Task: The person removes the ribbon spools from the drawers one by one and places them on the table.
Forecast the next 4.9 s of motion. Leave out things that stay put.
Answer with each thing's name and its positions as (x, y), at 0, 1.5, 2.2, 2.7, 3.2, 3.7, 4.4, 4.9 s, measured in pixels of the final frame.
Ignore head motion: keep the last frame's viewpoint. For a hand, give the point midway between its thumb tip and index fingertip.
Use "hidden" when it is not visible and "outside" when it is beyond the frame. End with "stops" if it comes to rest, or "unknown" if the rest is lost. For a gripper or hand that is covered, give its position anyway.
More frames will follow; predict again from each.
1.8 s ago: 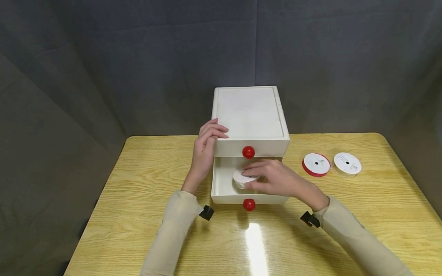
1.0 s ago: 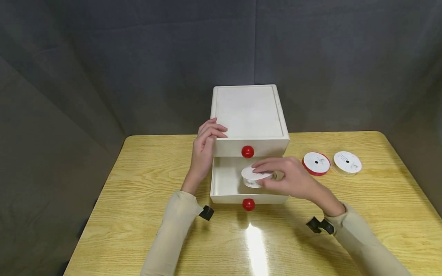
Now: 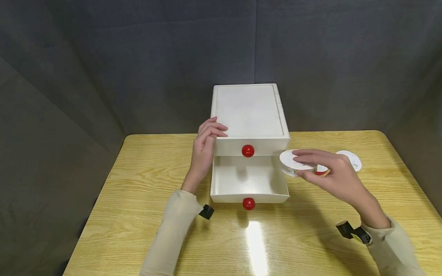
white ribbon spool: (298, 163) (322, 181) (321, 184) stops
right hand: (293, 167) (315, 180) (313, 186) (312, 187) (314, 186) (309, 181) (281, 199) (253, 208)

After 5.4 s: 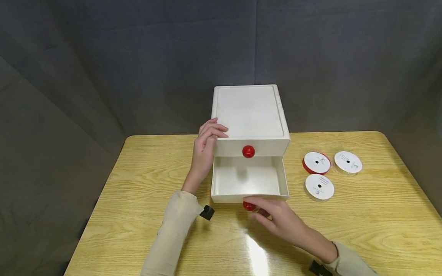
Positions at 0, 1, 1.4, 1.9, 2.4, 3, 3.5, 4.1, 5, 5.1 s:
white drawer with red knob: (249, 182) (248, 171) (248, 167) stops
right hand: (246, 205) (245, 181) (244, 174) (245, 170) (244, 168) (245, 167) (247, 178) (245, 179) (242, 177) (242, 177)

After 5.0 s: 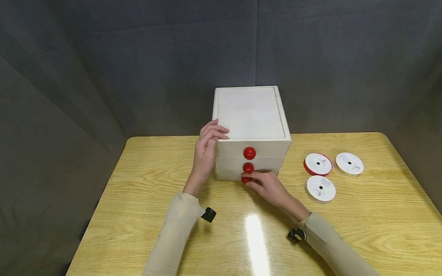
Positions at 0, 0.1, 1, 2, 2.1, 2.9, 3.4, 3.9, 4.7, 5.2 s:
white drawer with red knob: (247, 176) (247, 176) (247, 178) (248, 183) (247, 184) (248, 188) (249, 189) (249, 192) stops
right hand: (243, 179) (243, 178) (243, 181) (244, 189) (244, 190) (245, 197) (246, 200) (247, 205) (247, 216) (254, 195)

